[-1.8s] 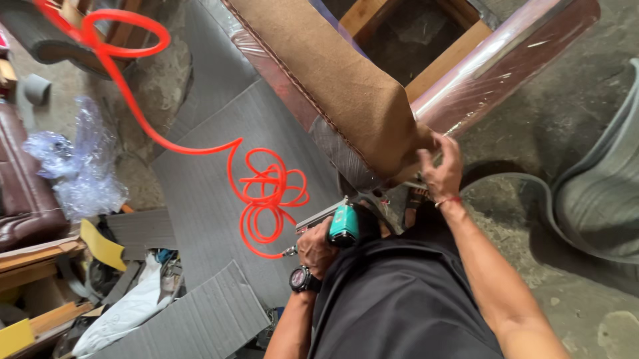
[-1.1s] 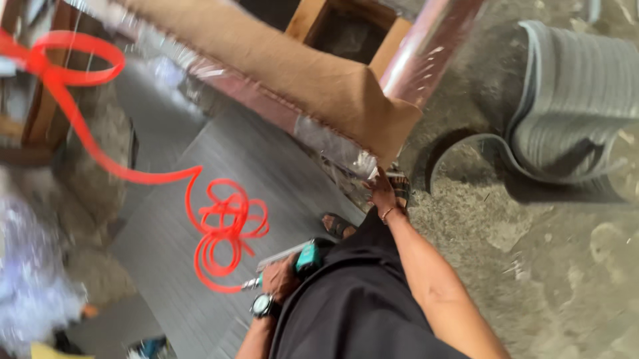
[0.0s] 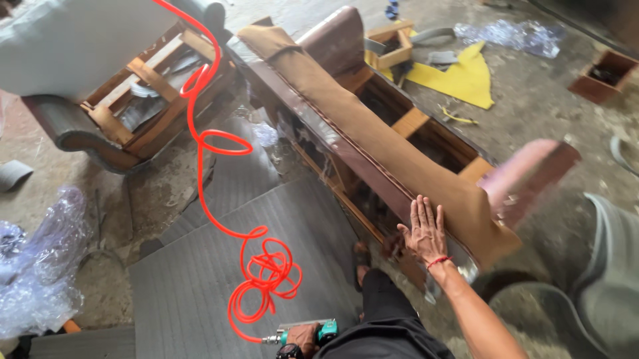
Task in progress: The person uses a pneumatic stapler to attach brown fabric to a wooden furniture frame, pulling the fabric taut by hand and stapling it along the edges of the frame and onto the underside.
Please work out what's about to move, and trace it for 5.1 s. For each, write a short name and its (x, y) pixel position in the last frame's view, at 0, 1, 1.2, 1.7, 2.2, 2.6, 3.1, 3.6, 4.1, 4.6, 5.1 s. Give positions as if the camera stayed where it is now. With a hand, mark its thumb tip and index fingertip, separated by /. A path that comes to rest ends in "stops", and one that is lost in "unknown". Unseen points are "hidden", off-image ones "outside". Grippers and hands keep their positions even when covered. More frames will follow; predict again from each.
teal pneumatic stapler: (318, 332) (241, 170) (214, 142) (204, 107) (192, 43) (227, 51) (233, 61) (240, 65) stops
orange coiled air hose: (264, 274) (203, 161) (188, 141) (167, 95) (175, 39) (203, 61) (179, 25) (213, 68) (217, 60) stops
left hand: (329, 342)/(329, 314) (238, 174)/(239, 168) (217, 148)/(216, 149) (202, 107)/(205, 106) (190, 44)/(193, 44) (222, 52)/(226, 56) (228, 63)/(234, 65) (236, 62)/(238, 73) stops
right hand: (399, 224)/(416, 197) (272, 101)/(282, 78) (261, 89)/(271, 68) (241, 57)/(243, 42) (237, 33)/(241, 36) (234, 27)/(235, 27) (196, 7)/outside (252, 7)/(253, 8) (247, 8)/(253, 10) (246, 9)/(253, 11) (252, 9)/(255, 9)

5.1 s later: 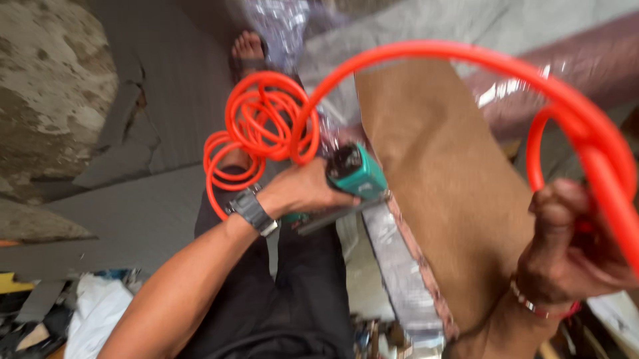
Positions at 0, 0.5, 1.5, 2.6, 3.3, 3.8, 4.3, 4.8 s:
teal pneumatic stapler: (353, 177) (356, 187) (364, 216) (364, 225) (373, 226) (362, 189) (330, 197) (312, 205)
orange coiled air hose: (266, 122) (273, 134) (283, 161) (278, 169) (278, 170) (236, 146) (180, 145) (163, 145)
brown fabric: (444, 184) (444, 184) (444, 184) (444, 184) (444, 184) (444, 184) (459, 166) (457, 165)
left hand: (356, 207)/(346, 188) (358, 214)/(347, 197) (368, 246)/(367, 221) (371, 256)/(370, 235) (380, 257)/(377, 236) (364, 227)/(360, 202) (330, 224)/(324, 211) (312, 233)/(305, 220)
right hand: (554, 204)/(562, 194) (555, 205)/(564, 195) (566, 213)/(577, 212) (568, 222)/(583, 218) (550, 240)/(563, 227) (528, 270)/(533, 247) (420, 260)/(412, 239) (417, 264)/(403, 236)

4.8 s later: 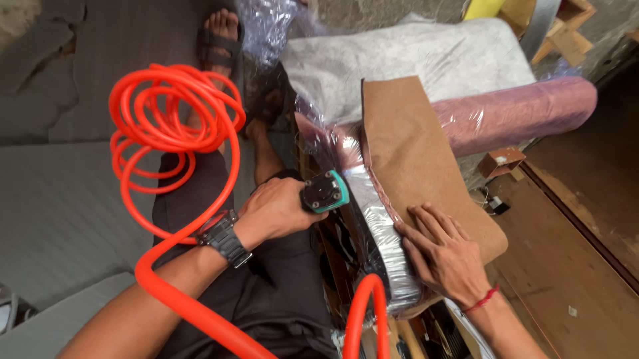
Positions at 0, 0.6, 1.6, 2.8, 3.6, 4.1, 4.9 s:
teal pneumatic stapler: (324, 193) (357, 202) (326, 193) (339, 197) (353, 209) (387, 260) (397, 259)
orange coiled air hose: (175, 115) (204, 121) (162, 127) (208, 144) (213, 148) (253, 170) (282, 163)
left hand: (326, 218)/(313, 208) (360, 230)/(347, 215) (329, 217)/(316, 207) (346, 216)/(328, 210) (358, 233)/(343, 223) (402, 278)/(379, 270) (408, 277)/(390, 272)
right hand: (409, 246)/(399, 224) (409, 245)/(402, 223) (401, 216)/(407, 220) (390, 217)/(398, 215) (437, 242)/(415, 227) (440, 274)/(419, 248) (433, 266)/(427, 251)

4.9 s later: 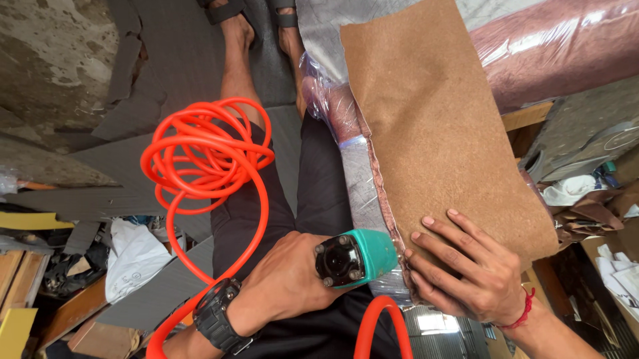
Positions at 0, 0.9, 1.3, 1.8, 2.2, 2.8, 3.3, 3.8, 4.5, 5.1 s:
teal pneumatic stapler: (354, 258) (335, 235) (338, 230) (332, 230) (325, 220) (332, 227) (323, 224) (330, 230) (337, 236) (336, 218)
orange coiled air hose: (204, 152) (203, 143) (206, 141) (194, 140) (189, 136) (194, 138) (185, 143) (188, 142) (198, 141) (193, 137)
brown fabric: (439, 150) (434, 151) (434, 150) (432, 148) (428, 147) (428, 143) (423, 139) (426, 143) (437, 146) (431, 140)
left hand: (359, 282)/(345, 272) (334, 262)/(331, 242) (335, 250)/(329, 239) (330, 251)/(321, 242) (323, 241)/(316, 231) (327, 248)/(321, 238) (322, 248)/(311, 239) (334, 256)/(320, 244) (338, 261)/(328, 247) (345, 245)/(330, 235)
right hand: (416, 269)/(409, 251) (435, 236)/(428, 224) (438, 275)/(407, 247) (428, 271)/(397, 238) (429, 252)/(403, 234) (408, 242)/(391, 234) (422, 226)/(408, 225) (427, 244)/(400, 237) (436, 248)/(404, 237) (412, 234)/(422, 184)

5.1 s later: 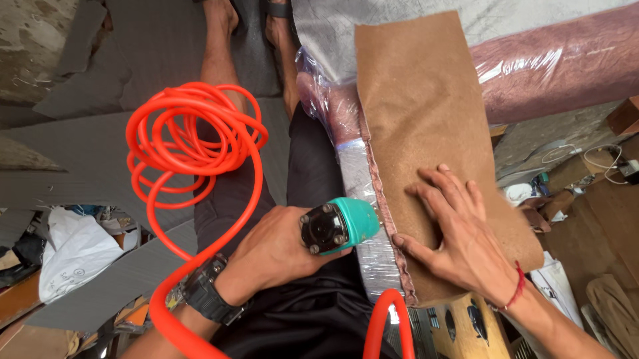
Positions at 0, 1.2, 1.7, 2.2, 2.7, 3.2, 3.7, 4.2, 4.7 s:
teal pneumatic stapler: (338, 225) (321, 239) (328, 244) (327, 237) (307, 233) (293, 221) (293, 221) (291, 217) (299, 213)
orange coiled air hose: (194, 134) (164, 128) (173, 132) (171, 128) (146, 126) (133, 119) (133, 118) (137, 120) (148, 121)
brown fabric: (429, 155) (423, 149) (422, 163) (419, 158) (423, 153) (421, 149) (415, 144) (423, 150) (424, 154)
left hand: (348, 253)/(331, 242) (322, 262)/(314, 248) (330, 268)/(321, 254) (332, 262)/(323, 248) (300, 252)/(298, 240) (280, 243)/(291, 221) (281, 245)/(288, 223) (286, 239)/(287, 217) (302, 235)/(301, 214)
right hand: (406, 242)/(418, 195) (407, 262)/(425, 195) (403, 247)/(424, 190) (407, 240)/(419, 172) (406, 238)/(427, 161) (400, 239)/(427, 162) (394, 237)/(403, 164) (393, 262)/(390, 237) (400, 249)/(393, 227)

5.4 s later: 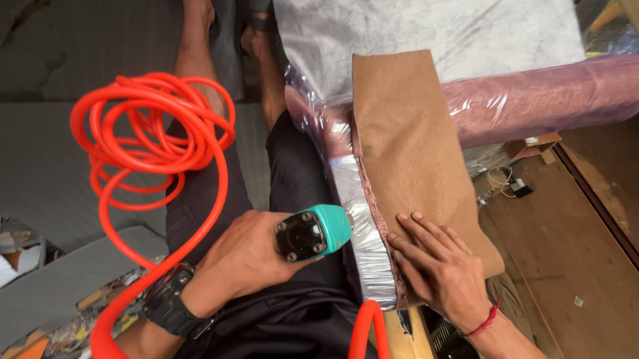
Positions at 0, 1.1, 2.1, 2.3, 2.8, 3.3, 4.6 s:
teal pneumatic stapler: (315, 232) (335, 200) (349, 204) (350, 202) (336, 195) (341, 200) (345, 206)
orange coiled air hose: (150, 128) (180, 128) (209, 125) (212, 124) (199, 123) (203, 127) (215, 142)
brown fabric: (414, 175) (420, 163) (422, 156) (422, 157) (426, 155) stops
left hand: (318, 253)/(309, 235) (348, 229)/(325, 223) (363, 234)/(337, 225) (364, 233)/(340, 223) (349, 225)/(328, 220) (357, 227)/(335, 221) (363, 236)/(344, 225)
right hand: (400, 253)/(393, 230) (403, 235)/(388, 218) (402, 227)/(393, 216) (401, 228)/(392, 215) (406, 232)/(393, 217) (405, 244)/(393, 230) (415, 241)/(399, 229)

